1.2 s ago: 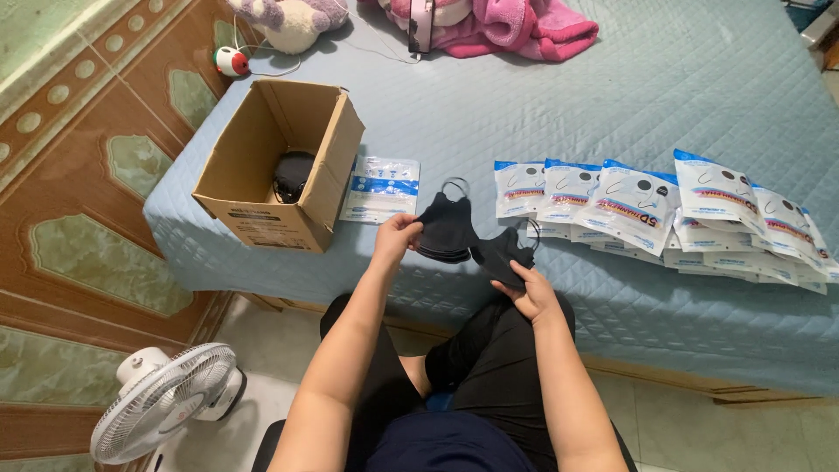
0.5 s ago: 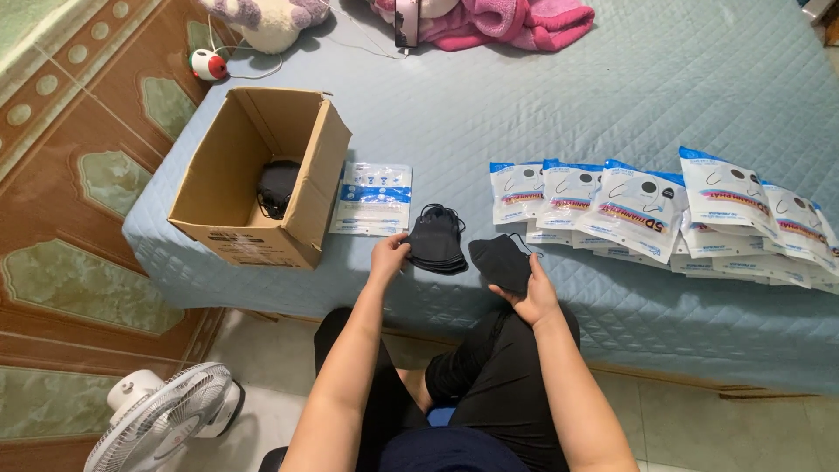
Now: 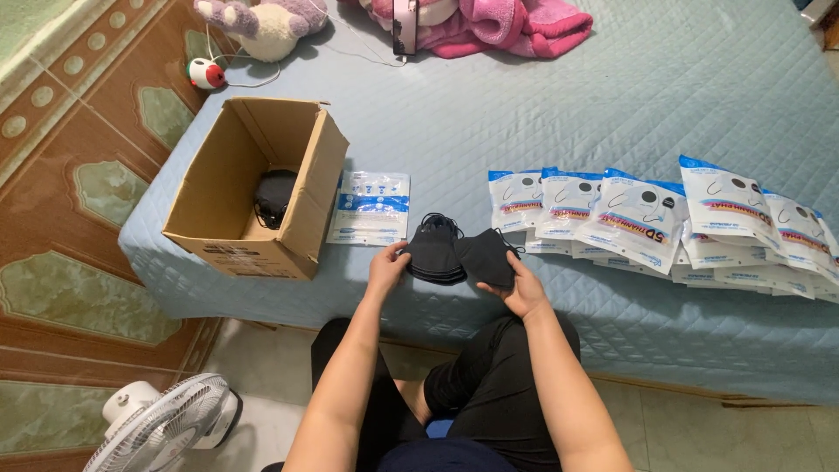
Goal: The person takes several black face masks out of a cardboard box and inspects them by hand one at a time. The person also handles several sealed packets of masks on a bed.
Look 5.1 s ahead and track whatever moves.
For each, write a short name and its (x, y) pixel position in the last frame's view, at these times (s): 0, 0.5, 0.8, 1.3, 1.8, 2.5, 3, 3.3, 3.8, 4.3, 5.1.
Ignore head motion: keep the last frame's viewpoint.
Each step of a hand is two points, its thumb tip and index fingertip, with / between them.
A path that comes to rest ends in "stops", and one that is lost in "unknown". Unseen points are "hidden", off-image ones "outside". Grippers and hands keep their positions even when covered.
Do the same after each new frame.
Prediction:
bunch of black face masks: (486, 258) (478, 268) (478, 268) (478, 269) (492, 272) (492, 261) (488, 263) (476, 265) (459, 273) (471, 269) (473, 270)
black face mask: hidden hidden hidden (467, 268) (446, 251) (420, 246) stops
left hand: (410, 257)/(408, 244) (447, 261)/(443, 245) (451, 268)/(445, 250) (449, 269)/(450, 255) (424, 246)/(426, 237) (399, 255)/(399, 245) (398, 260)/(400, 247) (402, 262)/(405, 251) (427, 288)/(420, 236) (433, 289)/(415, 239) (444, 269)/(436, 258)
right hand: (507, 250)/(490, 252) (493, 260)/(478, 265) (491, 260)/(479, 266) (493, 262)/(482, 266) (496, 261)/(487, 262) (507, 258)/(501, 258) (503, 259)/(496, 258) (491, 259)/(482, 260) (476, 268)/(468, 269) (487, 263)/(478, 267) (484, 266)/(474, 268)

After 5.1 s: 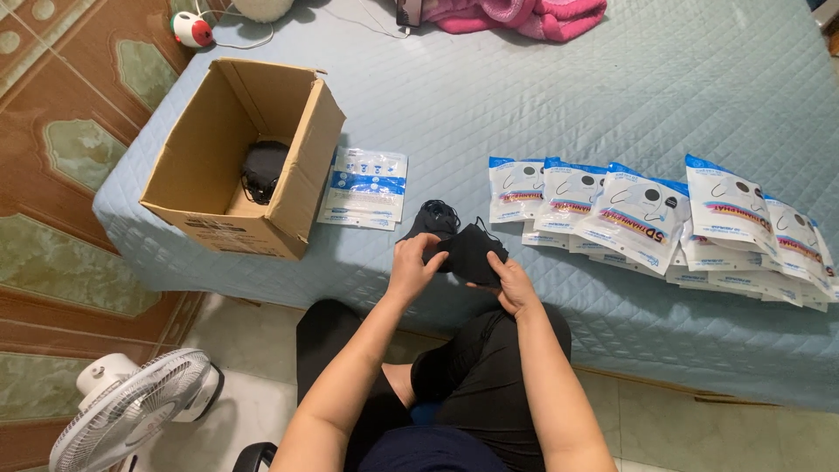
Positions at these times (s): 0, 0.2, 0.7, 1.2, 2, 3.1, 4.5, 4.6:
bunch of black face masks: (476, 256) (476, 256) (495, 246) (490, 250) (473, 258) (490, 253) (485, 249) (482, 250)
black face mask: (468, 253) (466, 253) (432, 230) (432, 238) (428, 233) hidden hidden hidden
left hand: (446, 254)/(439, 242) (441, 254)/(442, 245) (405, 236)/(405, 225) (402, 242)/(402, 230) (433, 248)/(430, 230) (410, 222)/(414, 219) (401, 242)/(399, 229) (408, 240)/(409, 227)
right hand: (488, 253)/(476, 254) (494, 248)/(480, 250) (518, 243)/(504, 240) (520, 240)/(498, 240) (488, 253)/(476, 258) (501, 250)/(497, 247) (496, 252)/(493, 247) (493, 252)/(490, 248)

